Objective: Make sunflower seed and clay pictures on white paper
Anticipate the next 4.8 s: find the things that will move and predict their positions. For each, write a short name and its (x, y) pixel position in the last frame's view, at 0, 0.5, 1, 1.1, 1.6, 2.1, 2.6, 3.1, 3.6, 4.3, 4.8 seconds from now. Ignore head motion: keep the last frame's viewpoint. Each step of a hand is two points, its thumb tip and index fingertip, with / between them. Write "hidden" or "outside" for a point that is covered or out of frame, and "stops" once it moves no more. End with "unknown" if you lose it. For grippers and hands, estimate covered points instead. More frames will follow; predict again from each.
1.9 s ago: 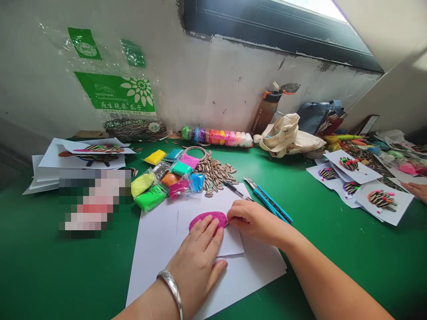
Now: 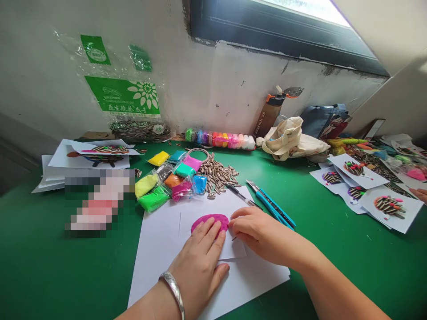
striped sunflower seed: (234, 238) (227, 236) (229, 238) (228, 241) (225, 238) (218, 243) (217, 244) (216, 244) (215, 245) (218, 230) (219, 220)
left hand: (222, 262)/(229, 232) (220, 255)/(230, 232) (216, 252)/(221, 224) (217, 254)/(219, 223) (216, 252)/(218, 222) (216, 250)/(217, 221) (220, 253)/(216, 220) (218, 254)/(216, 219) (202, 236)/(209, 217) (187, 234)/(206, 221) (191, 234)/(207, 221)
right hand: (242, 230)/(238, 242) (232, 231)/(230, 237) (235, 233)/(231, 240) (234, 235)/(230, 242) (234, 234)/(229, 241) (223, 238)/(220, 244) (220, 239)/(216, 245) (219, 239)/(215, 246) (224, 242)/(220, 251) (213, 244)/(209, 251) (225, 221)/(222, 227)

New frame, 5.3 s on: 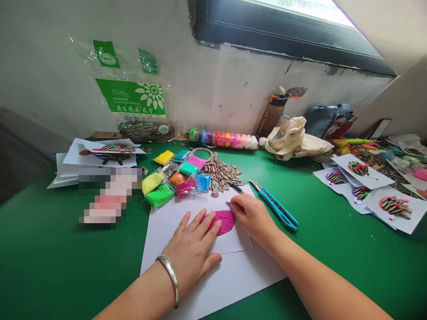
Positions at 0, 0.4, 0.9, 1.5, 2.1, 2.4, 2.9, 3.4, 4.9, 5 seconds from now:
left hand: (217, 252)/(223, 223) (219, 253)/(223, 224) (221, 252)/(225, 223) (221, 255)/(216, 216) (202, 232)/(206, 216) (203, 235)/(205, 217) stops
right hand: (234, 204)/(231, 209) (237, 208)/(230, 202) (240, 241)/(229, 223) (224, 231)/(215, 218) (214, 252)/(212, 212) (213, 250)/(213, 211) (214, 256)/(215, 214) (218, 250)/(221, 211) (222, 247)/(223, 210) (221, 248)/(221, 212)

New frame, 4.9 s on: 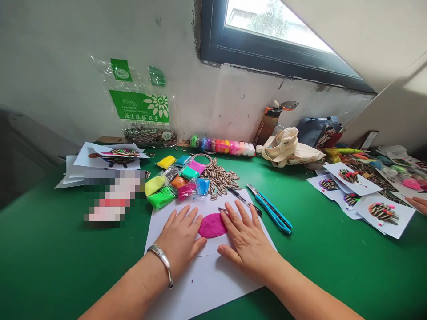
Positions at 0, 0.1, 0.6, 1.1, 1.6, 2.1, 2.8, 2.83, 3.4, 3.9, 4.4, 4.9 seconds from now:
striped sunflower seed: (222, 210) (222, 210) (222, 210) (222, 210) (222, 210) (222, 210) (222, 210) (222, 210) (222, 210) (222, 210) (209, 197) hidden
left hand: (201, 237)/(204, 219) (201, 237)/(203, 218) (202, 237)/(203, 218) (203, 238)/(203, 218) (202, 240)/(203, 217) (201, 246)/(202, 216) (201, 246)/(203, 216) (201, 246)/(203, 216) (200, 246)/(201, 214) (200, 247)/(201, 215) (198, 237)/(199, 218) (167, 204)/(166, 194)

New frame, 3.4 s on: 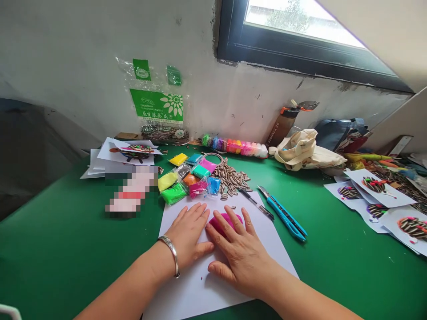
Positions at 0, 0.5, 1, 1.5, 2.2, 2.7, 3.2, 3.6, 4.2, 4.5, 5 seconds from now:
striped sunflower seed: (233, 207) (233, 207) (222, 195) hidden hidden hidden hidden hidden hidden hidden hidden
packet of green clay: (173, 194) (173, 194) (173, 194) (178, 193) (216, 202) (211, 209) (211, 211) (210, 213) (212, 217) stops
left hand: (210, 243)/(212, 212) (210, 244)/(212, 212) (208, 234)/(210, 215) (179, 200)/(179, 190) (223, 199)/(221, 199) (221, 206)/(218, 211) (219, 205)/(217, 211) (217, 205)/(215, 214) (221, 209)/(214, 217) (220, 212)/(215, 219) (223, 208)/(220, 218)
right hand: (213, 269)/(207, 227) (214, 265)/(206, 230) (225, 197)/(219, 193) (231, 198)/(225, 201) (226, 199)/(222, 195) (223, 204)/(220, 207) (225, 202)/(221, 209) (224, 207)/(223, 212) (228, 208)/(230, 215) (225, 213)/(229, 220) (227, 212)/(231, 218)

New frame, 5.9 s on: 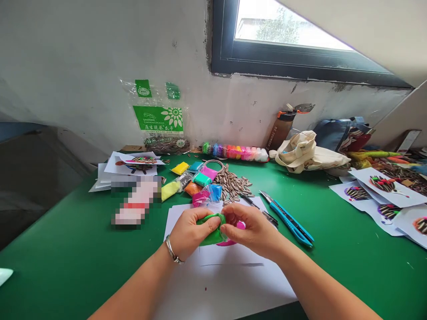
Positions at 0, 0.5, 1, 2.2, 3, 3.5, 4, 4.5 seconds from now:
packet of green clay: (212, 229) (214, 235) (214, 232) (212, 229) (213, 226) (206, 221) (202, 216) (193, 202)
left hand: (222, 219)/(218, 230) (227, 221)/(222, 236) (225, 217)/(222, 230) (222, 214)/(218, 223) (219, 212)/(217, 220) (214, 206)/(212, 215) (208, 201)/(206, 209) (194, 192)/(190, 183)
right hand: (225, 229)/(221, 225) (231, 227)/(234, 235) (226, 223)/(233, 234) (223, 223)/(218, 221) (227, 215)/(223, 216) (230, 209)/(225, 205) (231, 203)/(231, 202) (229, 202)/(230, 204)

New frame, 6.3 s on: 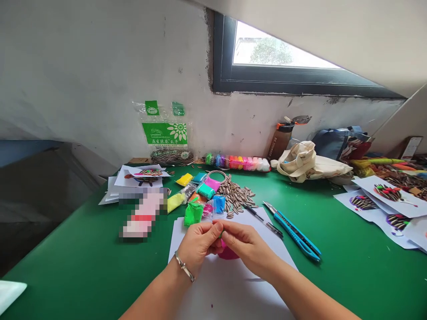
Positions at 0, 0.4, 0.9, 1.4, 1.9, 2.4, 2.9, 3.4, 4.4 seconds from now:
small piece of green clay: hidden hidden hidden hidden (224, 234) (223, 231) (221, 228) (224, 230) (230, 219)
left hand: (225, 224)/(221, 241) (228, 229)/(225, 242) (229, 228)/(222, 248) (228, 231)/(232, 233) (228, 228)/(236, 235) (227, 225)/(225, 240) (223, 218)/(228, 227) (224, 220)/(229, 223) (202, 214)/(193, 194)
right hand: (221, 232)/(213, 243) (219, 239)/(213, 234) (220, 248)/(214, 247) (223, 236)/(215, 225) (224, 227)/(216, 230) (219, 239)/(216, 247) (228, 236)/(219, 223) (227, 232)/(222, 233) (230, 221)/(226, 217)

